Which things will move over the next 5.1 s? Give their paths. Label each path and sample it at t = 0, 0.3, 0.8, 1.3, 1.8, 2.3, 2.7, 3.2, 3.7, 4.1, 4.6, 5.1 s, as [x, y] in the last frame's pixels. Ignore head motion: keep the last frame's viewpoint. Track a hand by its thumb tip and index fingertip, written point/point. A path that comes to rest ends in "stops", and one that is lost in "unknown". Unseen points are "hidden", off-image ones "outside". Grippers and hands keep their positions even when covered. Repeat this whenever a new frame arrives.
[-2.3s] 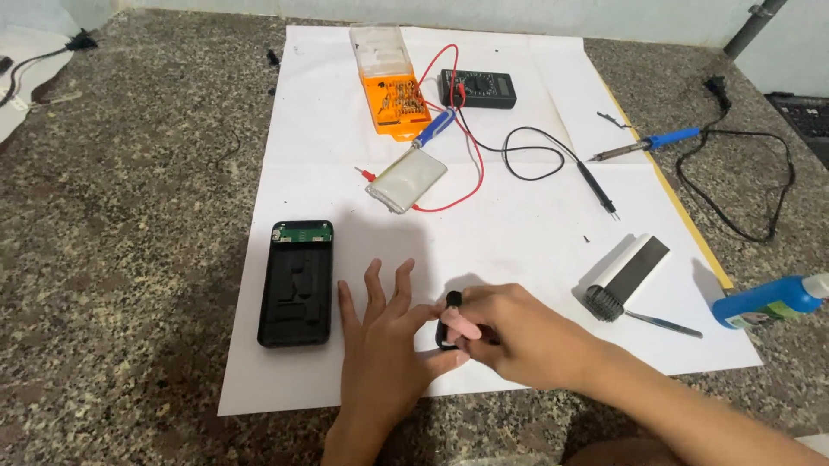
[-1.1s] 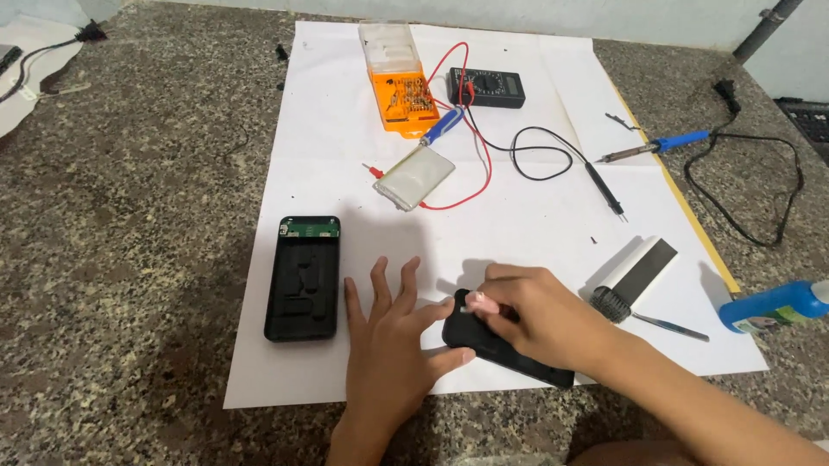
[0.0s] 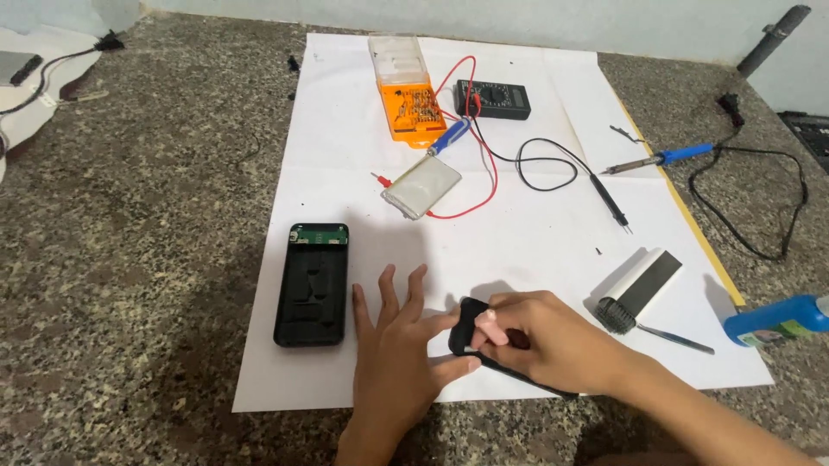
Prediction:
small pink-handled brush: [491, 329] [486, 305] [497, 303] [489, 327] [492, 319] [495, 310] [494, 320] [489, 332] [496, 326] [494, 328] stops
left hand: [474, 366]/[462, 317] [474, 365]/[461, 318] [472, 365]/[462, 318] [470, 362]/[463, 317] [472, 361]/[458, 319] [476, 364]/[454, 296] [455, 371]/[470, 298] [456, 366]/[461, 300] stops
right hand: [482, 351]/[496, 360] [479, 312]/[495, 328] [485, 315]/[482, 320] [484, 344]/[508, 349] [488, 348]/[486, 362] [487, 331]/[490, 338] [486, 333]/[507, 343] [476, 348]/[512, 350] [487, 349]/[496, 357] [486, 358]/[510, 361] [486, 359]/[500, 369] [487, 362]/[495, 368]

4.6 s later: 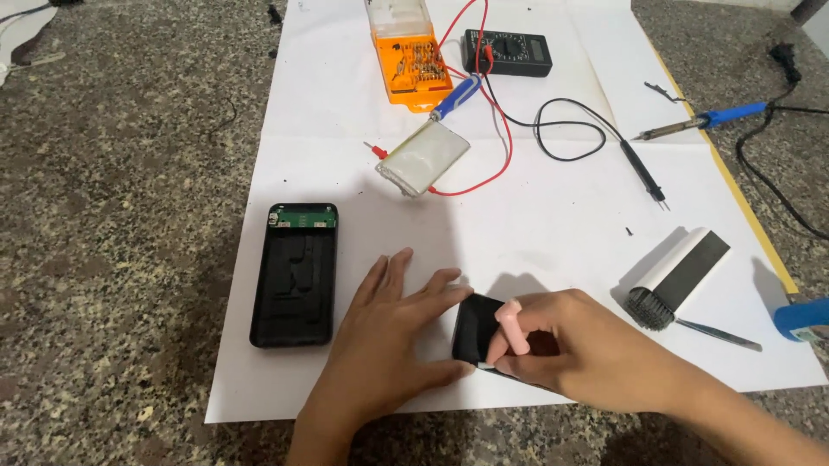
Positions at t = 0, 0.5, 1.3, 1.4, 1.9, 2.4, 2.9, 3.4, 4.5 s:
right hand: [499, 364]/[515, 377] [499, 367]/[510, 378] [499, 363]/[507, 378] [498, 369]/[501, 382] [512, 350]/[509, 365] [502, 348]/[532, 353] [511, 368]/[503, 385] [510, 368]/[523, 383] [508, 359]/[534, 353]

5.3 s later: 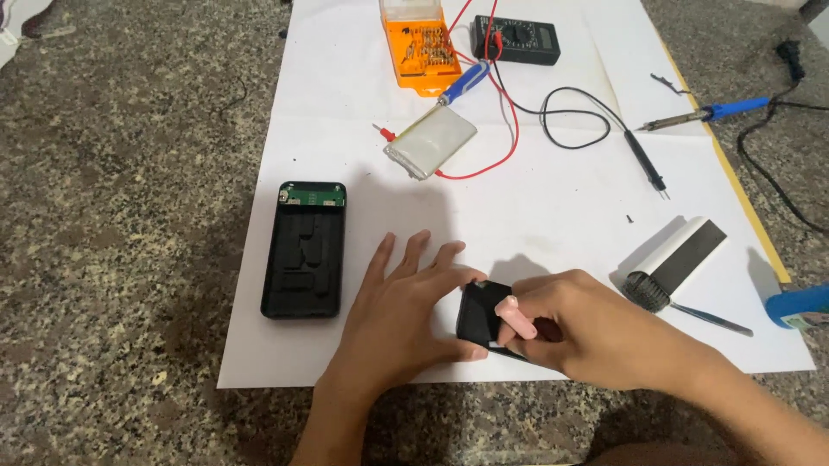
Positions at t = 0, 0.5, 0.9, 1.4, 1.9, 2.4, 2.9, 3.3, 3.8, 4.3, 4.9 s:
small pink-handled brush: [516, 318] [512, 306] [521, 285] [510, 316] [505, 286] [512, 296] [507, 310] [518, 309] [507, 317] [519, 291] [524, 287]
right hand: [516, 349]/[513, 356] [514, 331]/[532, 330] [504, 286]/[503, 310] [504, 340]/[507, 356] [492, 291]/[513, 316] [512, 322]/[497, 330] [504, 326]/[505, 343] [508, 350]/[509, 357] [506, 342]/[516, 360] [506, 301]/[529, 317] [513, 294]/[522, 311]

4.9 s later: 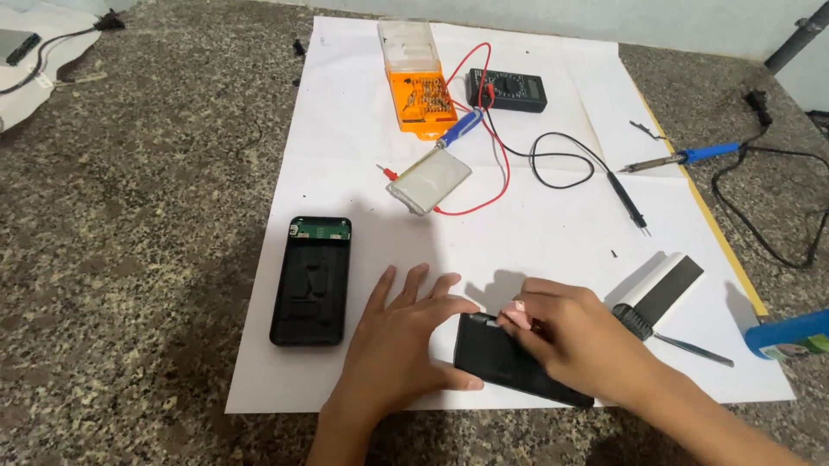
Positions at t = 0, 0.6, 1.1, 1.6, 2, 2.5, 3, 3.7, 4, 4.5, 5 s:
small pink-handled brush: [516, 315] [519, 322] [514, 348] [512, 351] [509, 314] [507, 348] [506, 354] [522, 315] [518, 337] [528, 315] [517, 326]
right hand: [505, 321]/[514, 338] [508, 336]/[537, 349] [510, 375]/[516, 387] [505, 375]/[524, 386] [499, 314]/[498, 322] [508, 372]/[530, 376] [511, 375]/[526, 381] [513, 331]/[540, 343] [510, 368]/[536, 374] [518, 332]/[546, 348] [510, 350]/[533, 352]

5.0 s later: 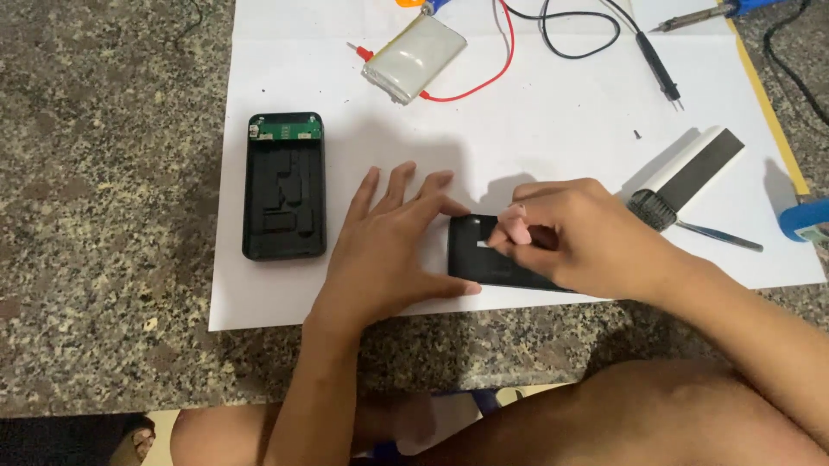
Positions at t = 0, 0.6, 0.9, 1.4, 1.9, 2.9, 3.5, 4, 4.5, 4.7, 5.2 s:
small pink-handled brush: [514, 227] [503, 239] [517, 219] [509, 235] [519, 216] [505, 235] [512, 221] [502, 231] [509, 224] [504, 238] [503, 220]
black plastic power bank cover: [514, 259] [517, 251] [518, 249] [518, 248] [518, 250] [519, 247] [516, 249] [494, 247] [510, 245] [509, 246] [505, 250]
left hand: [473, 295]/[463, 223] [466, 294]/[461, 221] [473, 293]/[462, 220] [476, 294]/[460, 218] [474, 293]/[460, 217] [473, 291]/[464, 215] [474, 293]/[459, 216] [453, 292]/[449, 212] [471, 290]/[458, 208] stops
right hand: [507, 253]/[532, 253] [506, 277]/[530, 279] [509, 254]/[535, 251] [512, 264]/[495, 272] [504, 253]/[501, 265] [504, 271]/[495, 284] [502, 258]/[533, 263] [505, 259]/[534, 258] [502, 260]/[513, 269] [506, 261]/[502, 274] [500, 241]/[515, 246]

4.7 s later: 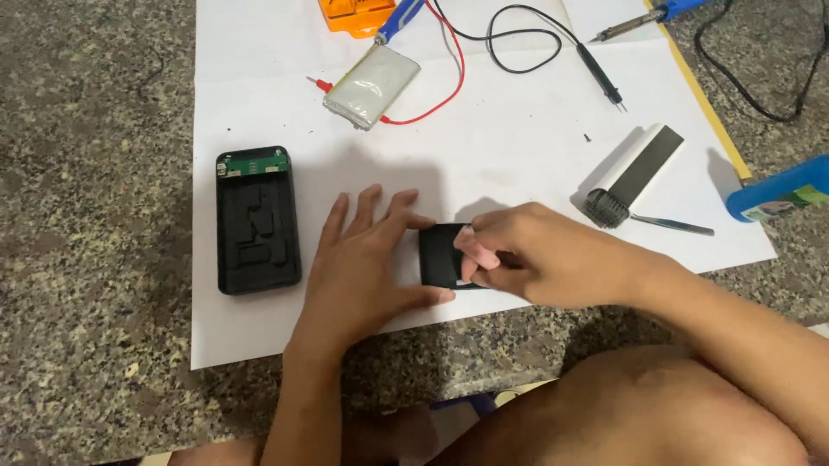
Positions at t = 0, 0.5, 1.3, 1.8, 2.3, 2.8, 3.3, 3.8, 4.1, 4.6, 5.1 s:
small pink-handled brush: [475, 250] [473, 233] [464, 250] [465, 215] [459, 247] [452, 248] [447, 248] [447, 242] [449, 248] [456, 251] [449, 239]
right hand: [479, 272]/[477, 284] [472, 254]/[487, 257] [471, 276]/[498, 274] [455, 228]/[488, 241] [466, 272]/[488, 269] [440, 261]/[495, 266] [444, 265]/[491, 268] [439, 244]/[478, 263] [437, 247]/[470, 274] [439, 256]/[476, 281] [443, 261]/[470, 264]

